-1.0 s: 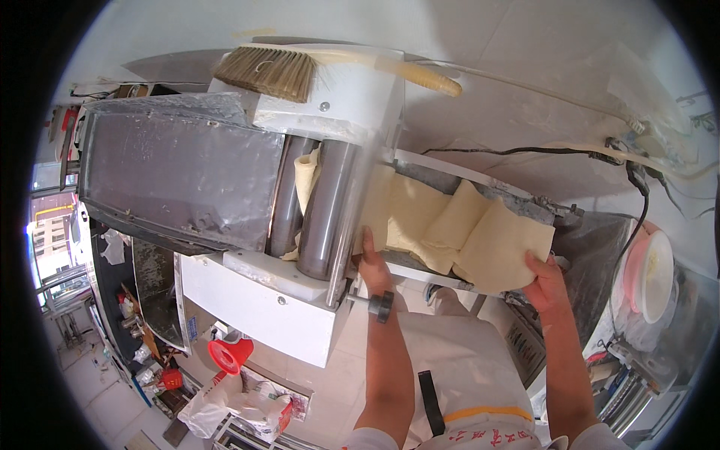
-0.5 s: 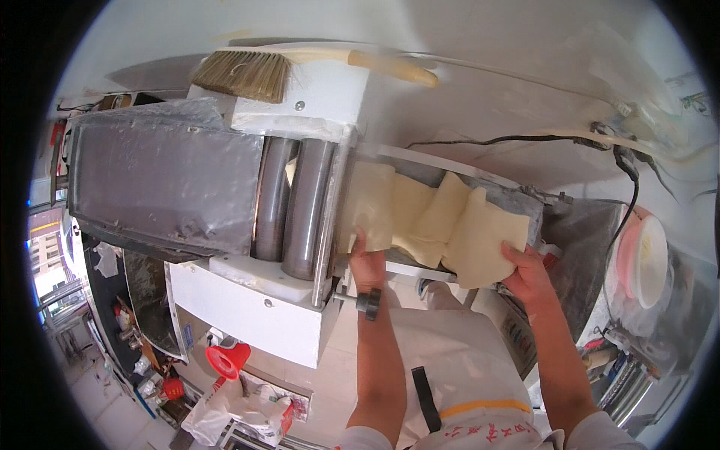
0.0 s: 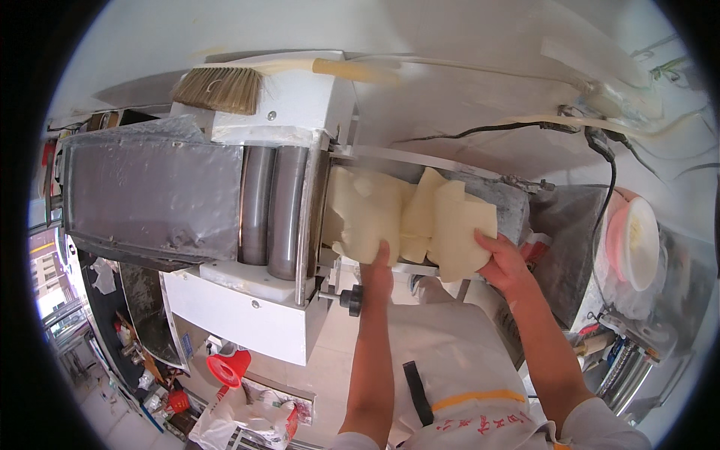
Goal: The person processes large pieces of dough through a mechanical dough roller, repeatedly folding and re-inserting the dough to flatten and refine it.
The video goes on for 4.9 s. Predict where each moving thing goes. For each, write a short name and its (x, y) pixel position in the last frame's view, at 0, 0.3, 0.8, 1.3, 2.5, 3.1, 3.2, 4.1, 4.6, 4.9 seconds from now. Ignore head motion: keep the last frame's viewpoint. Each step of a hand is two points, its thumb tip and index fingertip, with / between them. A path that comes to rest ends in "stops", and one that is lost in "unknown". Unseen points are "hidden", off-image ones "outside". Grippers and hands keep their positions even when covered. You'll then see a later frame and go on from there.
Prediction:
large pale dough sheet: (411, 219) (415, 226) (451, 246) (655, 321) (626, 381) hidden hidden hidden hidden hidden
left hand: (381, 242)/(379, 232) (441, 282)/(451, 254) (431, 332)/(449, 307) (432, 273)/(482, 296) (485, 257)/(491, 239) unknown
right hand: (480, 232)/(466, 224) (484, 244)/(464, 232) (501, 272)/(500, 242) unknown

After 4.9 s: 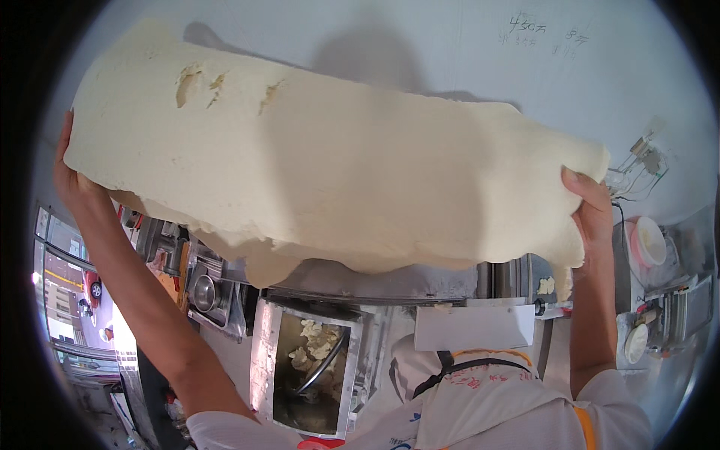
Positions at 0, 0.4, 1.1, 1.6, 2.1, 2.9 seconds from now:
large pale dough sheet: (338, 169) (331, 220) (398, 251) (392, 251) (396, 253) (376, 264)
left hand: (80, 122)/(73, 112) (102, 157)/(108, 144) (246, 229)/(249, 220) (263, 229)/(266, 222) (301, 234)/(297, 227) (320, 237)/(314, 231)
right hand: (567, 173)/(552, 144) (528, 203)/(514, 175) (506, 246)/(517, 242) (471, 243)/(474, 242) (465, 244)/(477, 236) (558, 272)/(561, 270)

